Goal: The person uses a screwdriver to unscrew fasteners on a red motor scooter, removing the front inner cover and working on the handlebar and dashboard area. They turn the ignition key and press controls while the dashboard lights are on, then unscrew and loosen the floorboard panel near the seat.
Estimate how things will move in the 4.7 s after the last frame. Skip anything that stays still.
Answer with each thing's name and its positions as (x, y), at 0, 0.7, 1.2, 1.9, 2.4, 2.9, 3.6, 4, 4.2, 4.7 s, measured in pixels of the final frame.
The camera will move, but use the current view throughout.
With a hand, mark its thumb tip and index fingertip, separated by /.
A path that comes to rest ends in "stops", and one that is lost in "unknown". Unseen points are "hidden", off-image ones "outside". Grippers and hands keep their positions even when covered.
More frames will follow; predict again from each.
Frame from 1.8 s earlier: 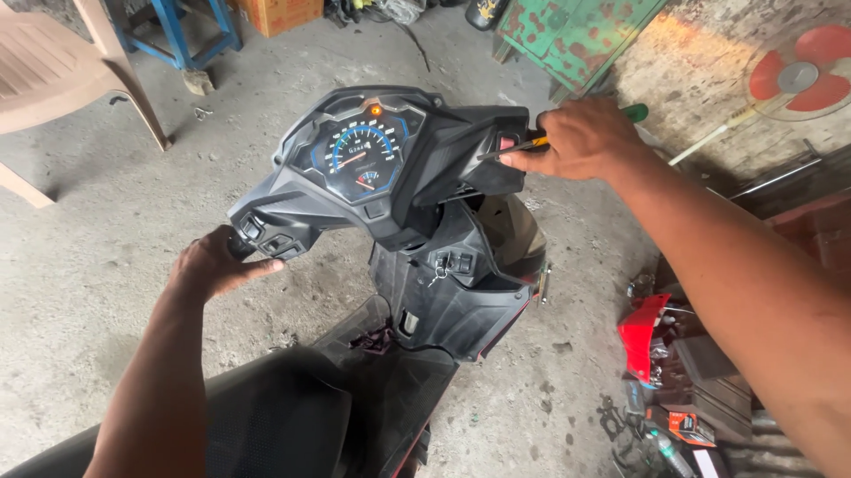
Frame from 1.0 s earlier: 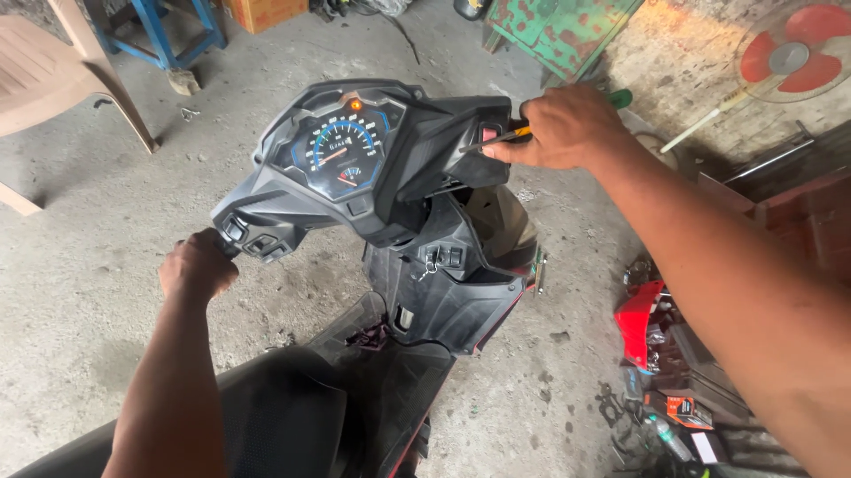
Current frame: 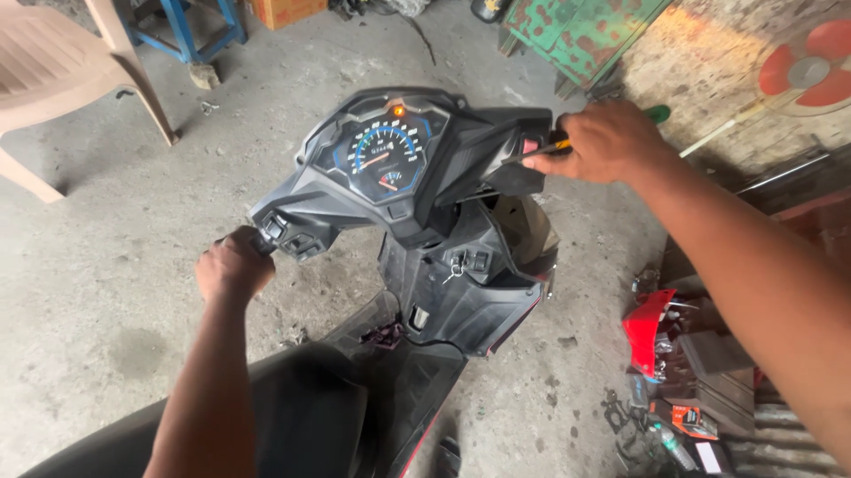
green and yellow screwdriver: (569, 142) (538, 321) (553, 439) (442, 357) (413, 345) (429, 354) (446, 351) (441, 383) (454, 394) (441, 374)
purple patterned rag: (383, 335) (383, 335) (383, 335) (383, 335) (389, 334) (401, 345) (422, 352) (372, 387) (367, 394) (380, 386)
left hand: (257, 257)/(256, 240) (344, 377)/(341, 373) outside (421, 406)/(404, 398) (402, 376)/(386, 376) (399, 368)/(379, 377) (413, 364)/(398, 366) (387, 378)/(376, 375) (395, 383)/(381, 377) (414, 395)/(407, 393)
right hand: (531, 171)/(582, 151) (510, 318)/(521, 322) (548, 453)/(555, 444) (445, 366)/(445, 360) (414, 357)/(404, 332) (428, 360)/(421, 352) (433, 365)/(431, 363) (440, 403)/(433, 384) (449, 411)/(437, 397) (429, 375)/(431, 371)

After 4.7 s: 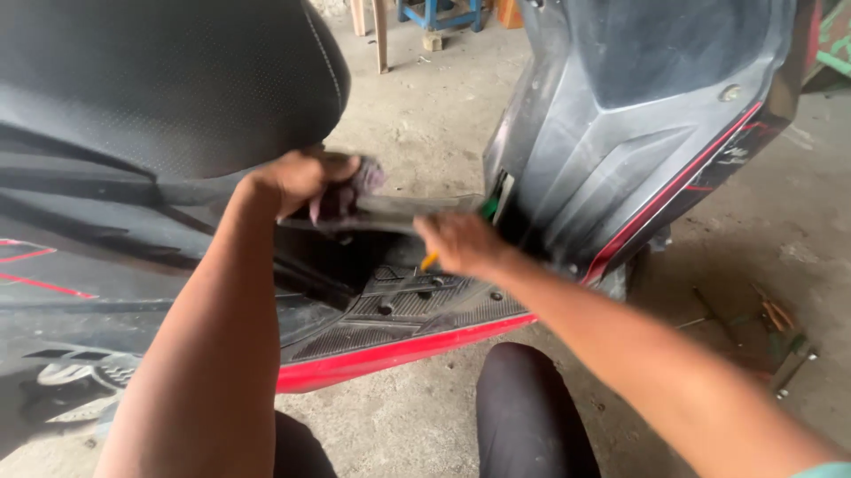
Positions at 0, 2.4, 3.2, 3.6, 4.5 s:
green and yellow screwdriver: (439, 252) hidden (463, 258) stops
purple patterned rag: (346, 197) (375, 308) hidden hidden hidden
black rubber floor mat: (392, 216) hidden outside stops
left hand: (355, 165)/(358, 185) (401, 287)/(384, 290) (395, 273)/(398, 266) stops

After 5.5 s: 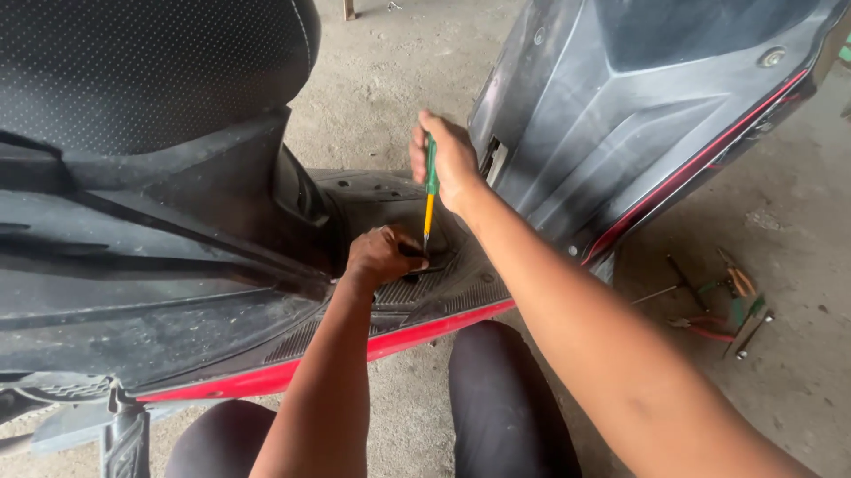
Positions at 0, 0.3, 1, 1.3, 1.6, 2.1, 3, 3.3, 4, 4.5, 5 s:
green and yellow screwdriver: (431, 195) (432, 199) (418, 208) (429, 202) (438, 198) (412, 190) (421, 199) (419, 191) (412, 190) (412, 184) (435, 198)
left hand: (425, 268)/(417, 253) (417, 263)/(416, 251) (421, 272)/(410, 259) (433, 261)/(415, 252) (441, 256)/(419, 247) (440, 251)/(422, 245) (444, 256)/(426, 250) (441, 254)/(425, 248) (439, 249)/(419, 244) (433, 250)/(412, 243) (435, 259)/(417, 248)
right hand: (420, 118)/(428, 149) (410, 121)/(437, 149) (392, 177)/(423, 168) (409, 168)/(430, 162) (423, 163)/(445, 163) (453, 279)/(467, 290) (450, 353)/(444, 338) (448, 349)/(445, 331) (465, 392)/(454, 378) (409, 132)/(401, 150) (433, 121)/(429, 152)

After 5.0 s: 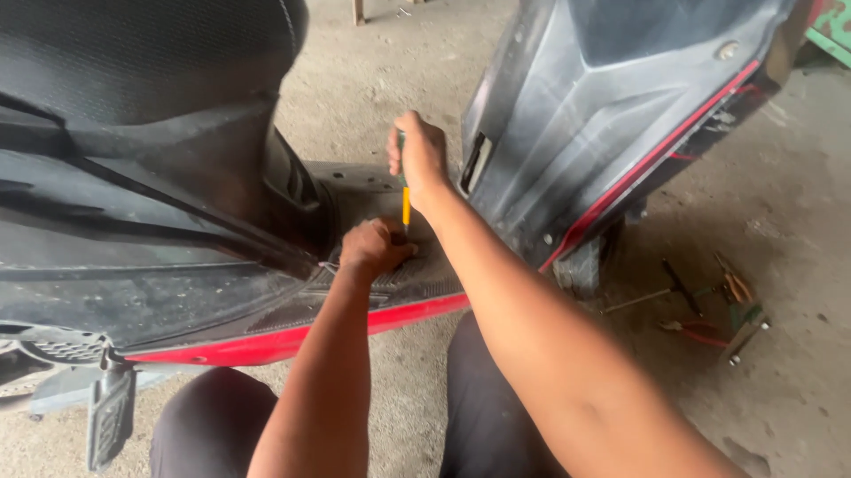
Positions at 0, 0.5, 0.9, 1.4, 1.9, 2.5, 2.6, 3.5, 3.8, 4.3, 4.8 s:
green and yellow screwdriver: (406, 190) (420, 204) (419, 196) (418, 158) (401, 194) (415, 195) (415, 195) (420, 198) (423, 196) (419, 199) (411, 199)
left hand: (415, 252)/(399, 241) (419, 256)/(409, 245) (419, 258)/(405, 245) (410, 259)/(402, 253) (407, 263)/(400, 248) (405, 265)/(401, 250) (406, 260)/(398, 244) (405, 251)/(396, 243) (404, 252)/(393, 244) (404, 253)/(397, 244) (399, 257)/(396, 244)
right hand: (402, 116)/(399, 146) (421, 118)/(418, 151) (415, 105)/(405, 133) (406, 109)/(405, 151) (372, 132)/(401, 149) (394, 155)/(424, 158) (398, 159)/(421, 156) (413, 169)/(425, 162) (416, 165)/(429, 157) (413, 160)/(426, 162) (403, 163)/(408, 159)

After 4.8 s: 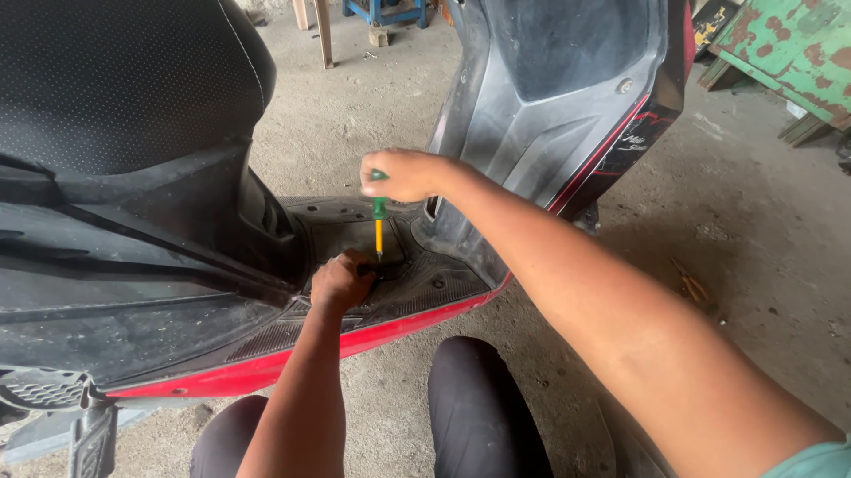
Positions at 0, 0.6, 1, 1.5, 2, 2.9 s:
right hand: (368, 188)/(372, 185) (380, 183)/(373, 190) (386, 184)/(372, 192) (375, 181)/(361, 186) (385, 185)/(382, 187) (368, 174)/(361, 170)

